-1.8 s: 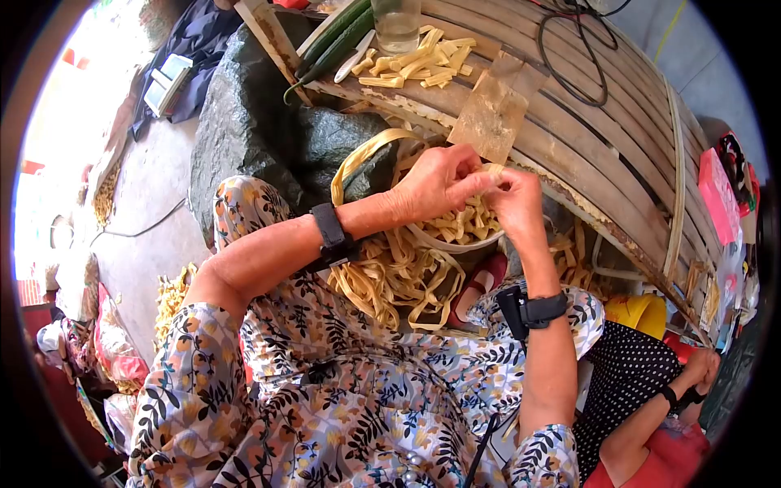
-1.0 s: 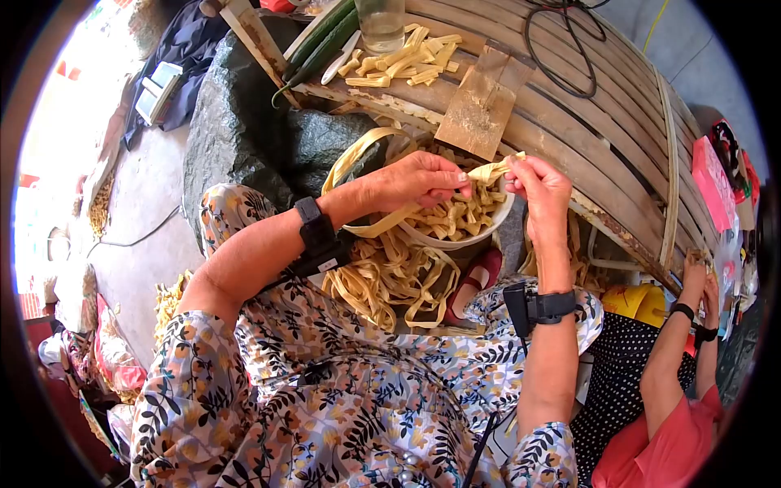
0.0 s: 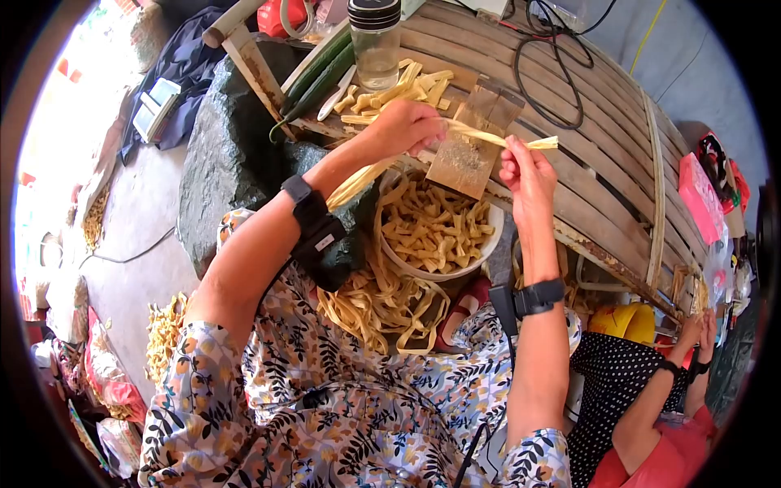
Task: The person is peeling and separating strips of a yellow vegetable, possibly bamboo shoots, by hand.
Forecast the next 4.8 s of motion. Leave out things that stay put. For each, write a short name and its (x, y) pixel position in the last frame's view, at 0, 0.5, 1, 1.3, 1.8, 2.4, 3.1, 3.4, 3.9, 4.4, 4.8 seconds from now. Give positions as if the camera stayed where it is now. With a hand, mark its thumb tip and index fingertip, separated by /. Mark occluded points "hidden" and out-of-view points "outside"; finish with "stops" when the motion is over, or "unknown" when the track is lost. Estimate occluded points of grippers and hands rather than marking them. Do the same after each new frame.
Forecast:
long yellow strip: (372, 172) (469, 108) (436, 92) (460, 110) (460, 98) (473, 99) (441, 112) (457, 185) (464, 233) (478, 214) (474, 206)
short knotted yellow piece: hidden hidden (519, 145) (477, 171) (483, 131) (480, 125) (485, 187) hidden hidden hidden hidden
left hand: (444, 127)/(439, 141) (454, 102)/(447, 117) (431, 103)/(433, 112) (472, 142)/(475, 134) (470, 125)/(467, 124) (471, 118)/(467, 119) (453, 123)/(454, 146) (456, 199)/(449, 222) (445, 235)/(444, 229) (472, 224)/(476, 240) (464, 202)/(470, 213)
right hand: (513, 140)/(510, 142) (512, 118)/(512, 121) (514, 141)/(509, 150) (472, 164)/(477, 183) (496, 130)/(491, 128) (492, 126)/(488, 129) (508, 163)/(486, 172) (511, 191)/(497, 193) (479, 213)/(479, 219) (470, 210)/(462, 189) (468, 207)/(479, 181)

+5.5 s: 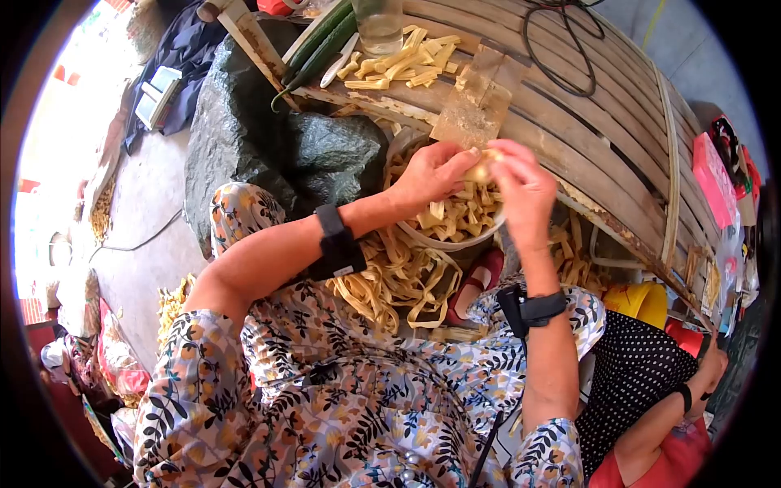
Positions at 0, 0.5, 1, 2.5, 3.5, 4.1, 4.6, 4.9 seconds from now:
long yellow strip: (482, 168) (475, 173) (478, 169) (456, 91) (509, 165) (480, 166) (469, 165) (491, 158)
left hand: (475, 159)/(469, 164) (457, 170)/(451, 186) (452, 166)/(441, 186) (447, 92)/(446, 105) (482, 153)/(481, 177) (470, 146)/(470, 157) (468, 147)/(465, 157) (477, 160)/(477, 180)
right hand: (495, 165)/(492, 158) (501, 164)/(499, 172) (477, 168)/(473, 156) (493, 143)/(497, 134) (490, 182)/(469, 157) (467, 170)/(471, 166) (484, 159)/(483, 155) (535, 144)/(529, 140)

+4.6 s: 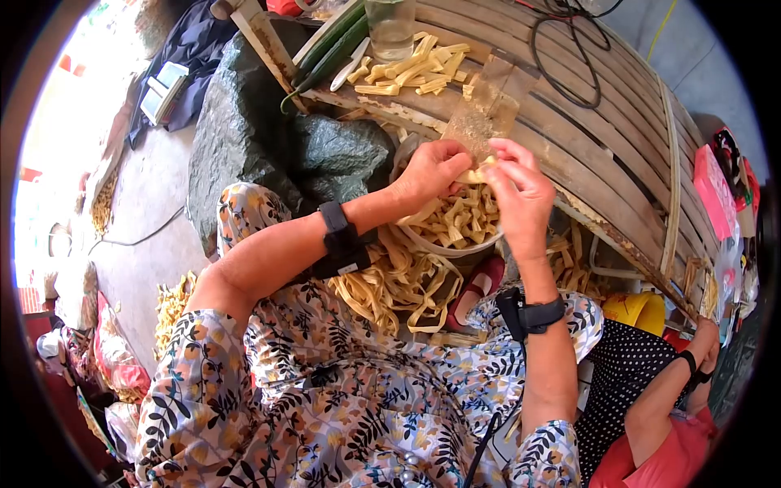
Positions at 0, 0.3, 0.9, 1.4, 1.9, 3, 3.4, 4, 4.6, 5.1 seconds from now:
long yellow strip: (476, 174) (498, 168) (479, 174) (480, 142) (491, 82) (496, 161) (468, 190) (471, 177) (478, 170) (500, 163)
left hand: (475, 157)/(472, 167) (484, 170)/(484, 189) (465, 173)/(461, 192) (464, 143)/(458, 161) (469, 77)/(467, 82) (479, 179)/(486, 167) (462, 175)/(454, 162) (477, 180)/(483, 197) (480, 171)/(469, 169) (484, 165)/(484, 183)
right hand: (491, 169)/(490, 165) (541, 155)/(536, 151) (498, 163)/(493, 167) (506, 140)/(503, 137) (533, 94)/(530, 95) (504, 144)/(498, 151) (475, 200)/(466, 197) (469, 181)/(475, 169) (475, 174)/(479, 174) (537, 151)/(534, 155)

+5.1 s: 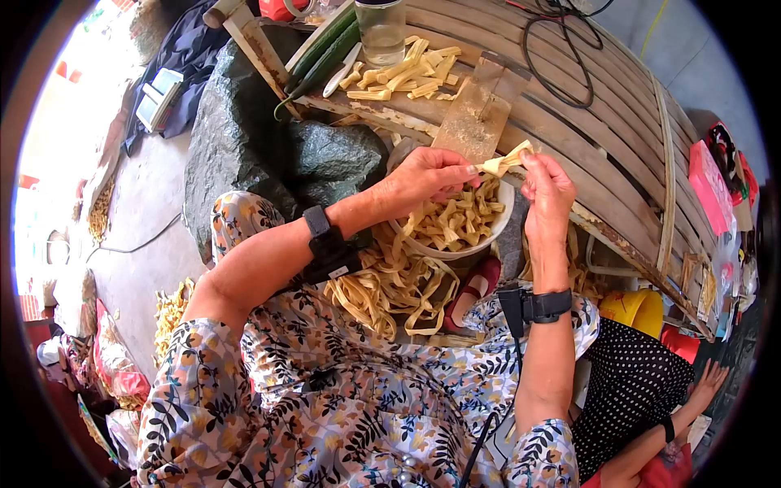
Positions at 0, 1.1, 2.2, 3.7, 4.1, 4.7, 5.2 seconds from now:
long yellow strip: (492, 166) (488, 92) (450, 175) (483, 172) (472, 180) (498, 163) (489, 170)
left hand: (475, 168)/(476, 186) (469, 89)/(464, 100) (459, 167)/(464, 181) (475, 172)/(482, 187) (469, 170)/(461, 178) (476, 159)/(480, 179) (469, 180)/(467, 200)
right hand: (528, 153)/(526, 157) (521, 95)/(519, 97) (501, 169)/(495, 159) (475, 175)/(481, 157) (467, 177)/(470, 185) (524, 152)/(521, 156) (480, 171)/(480, 169)

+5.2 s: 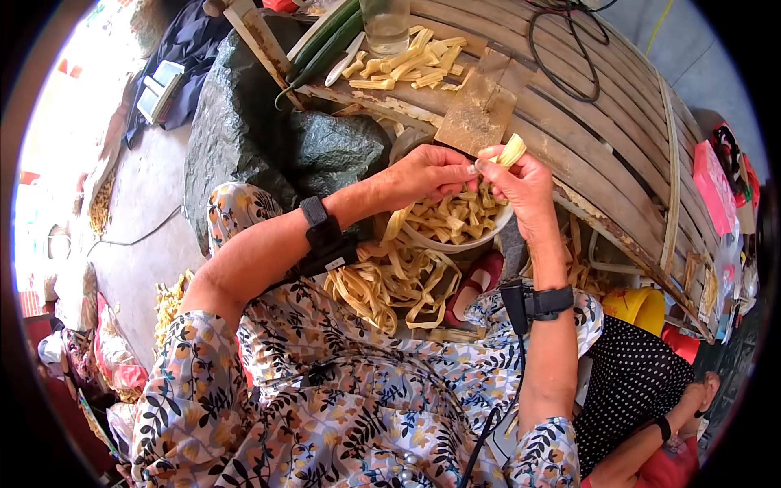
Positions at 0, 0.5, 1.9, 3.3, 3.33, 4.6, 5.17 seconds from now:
long yellow strip: (494, 160) (487, 165) (475, 158) (463, 107) (462, 109) (476, 181) (473, 157)
left hand: (474, 171)/(471, 191) (474, 169)/(474, 179) (461, 163)/(457, 174) (449, 112)/(449, 111) (449, 117)/(450, 115) (458, 161)/(458, 172) (453, 155)/(458, 154)
right hand: (486, 161)/(485, 159) (504, 153)/(502, 155) (490, 158)/(487, 150) (488, 144)/(487, 134) (490, 148)/(491, 136) (502, 157)/(491, 145) (498, 163)/(492, 147)

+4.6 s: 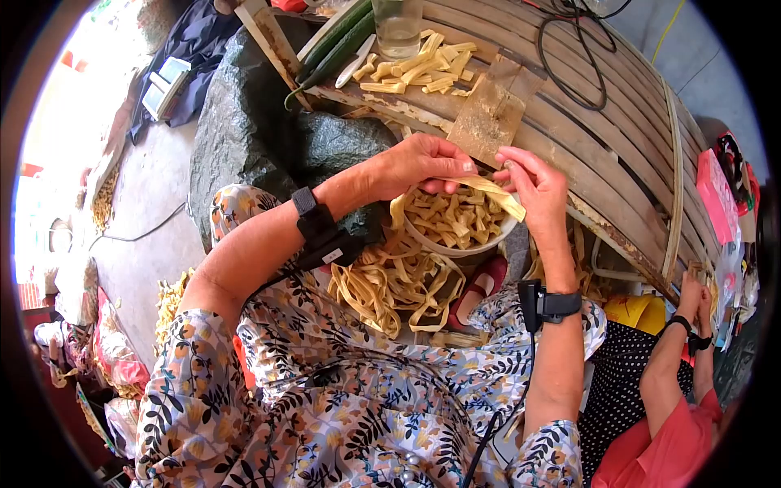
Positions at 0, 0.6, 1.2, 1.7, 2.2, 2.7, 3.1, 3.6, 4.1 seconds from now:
long yellow strip: (486, 188) (483, 163) (471, 208) (484, 191) (481, 182) (477, 177) (495, 170) (482, 176) (489, 172)
left hand: (468, 167)/(468, 178) (464, 161)/(469, 160) (466, 180)/(459, 177) (487, 191)/(493, 214) (479, 166)/(474, 171) (475, 161)/(472, 166) (479, 176)/(481, 193) (467, 176)/(464, 195) (477, 166)/(480, 181)
right hand: (511, 164)/(501, 152) (508, 170)/(502, 154) (463, 220)/(451, 223) (472, 196)/(474, 172) (475, 178)/(475, 180) (488, 174)/(490, 165) (531, 157)/(524, 150) (495, 168)/(488, 169) (508, 158)/(501, 158)

